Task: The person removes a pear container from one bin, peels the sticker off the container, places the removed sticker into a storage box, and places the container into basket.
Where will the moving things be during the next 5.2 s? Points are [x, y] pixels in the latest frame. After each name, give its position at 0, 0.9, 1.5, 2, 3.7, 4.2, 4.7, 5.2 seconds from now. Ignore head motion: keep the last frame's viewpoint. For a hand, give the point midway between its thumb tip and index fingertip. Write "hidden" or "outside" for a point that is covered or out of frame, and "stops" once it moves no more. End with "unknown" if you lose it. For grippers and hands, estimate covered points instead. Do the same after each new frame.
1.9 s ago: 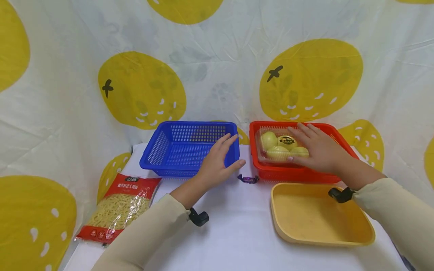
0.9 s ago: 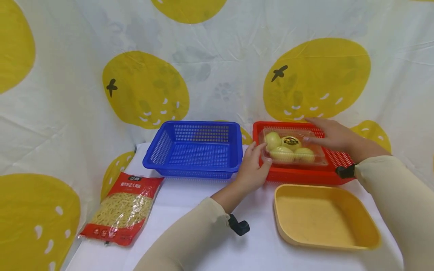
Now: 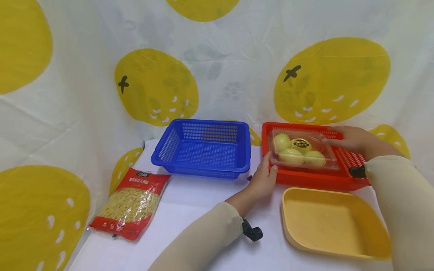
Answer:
clear plastic container of pears: [302, 150] [302, 150] [302, 150] [303, 148] hidden hidden [298, 138] [271, 154]
black and gold sticker: [301, 144] [301, 144] [299, 143] [301, 141] hidden hidden [297, 124] [272, 141]
left hand: [279, 158] [281, 158] [279, 158] [279, 158] [280, 147] [267, 144] [249, 144] [217, 156]

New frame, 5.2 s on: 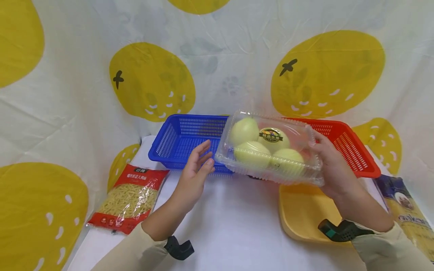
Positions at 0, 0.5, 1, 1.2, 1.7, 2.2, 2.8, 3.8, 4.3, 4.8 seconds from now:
clear plastic container of pears: [269, 148] [238, 161] [210, 180] [204, 188] [197, 201] stops
black and gold sticker: [271, 135] [239, 150] [211, 171] [203, 178] [198, 193] stops
left hand: [216, 151] [189, 166] [167, 183] [160, 190] [158, 199] [167, 200] [173, 201] stops
right hand: [310, 135] [278, 148] [250, 163] [243, 171] [234, 187] [231, 185] [232, 182] [205, 194] [203, 192] [201, 189]

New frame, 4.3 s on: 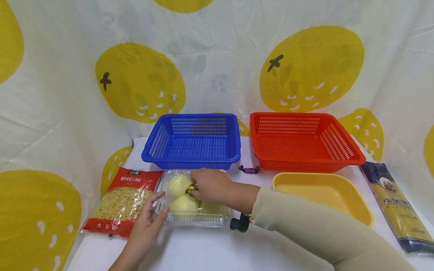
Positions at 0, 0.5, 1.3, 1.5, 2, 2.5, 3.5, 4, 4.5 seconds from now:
black and gold sticker: [191, 190] [191, 190] [208, 185] [220, 185] [248, 186] [286, 190] [304, 205] stops
right hand: [199, 190] [196, 187] [214, 180] [228, 180] [258, 181] [294, 186] [311, 202] [303, 198] [270, 191]

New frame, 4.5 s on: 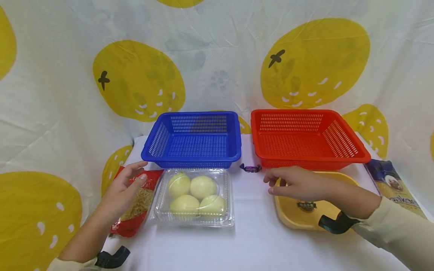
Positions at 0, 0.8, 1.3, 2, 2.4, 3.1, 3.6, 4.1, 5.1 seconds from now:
clear plastic container of pears: [195, 196] [195, 196] [195, 196] [195, 196] [195, 196] [201, 183] [205, 156] [202, 133] [193, 136]
left hand: [149, 167] [150, 147] [155, 147] stops
right hand: [271, 190] [235, 180] [226, 177] [226, 176] [225, 177] [235, 161] [241, 135] [235, 114] [217, 119]

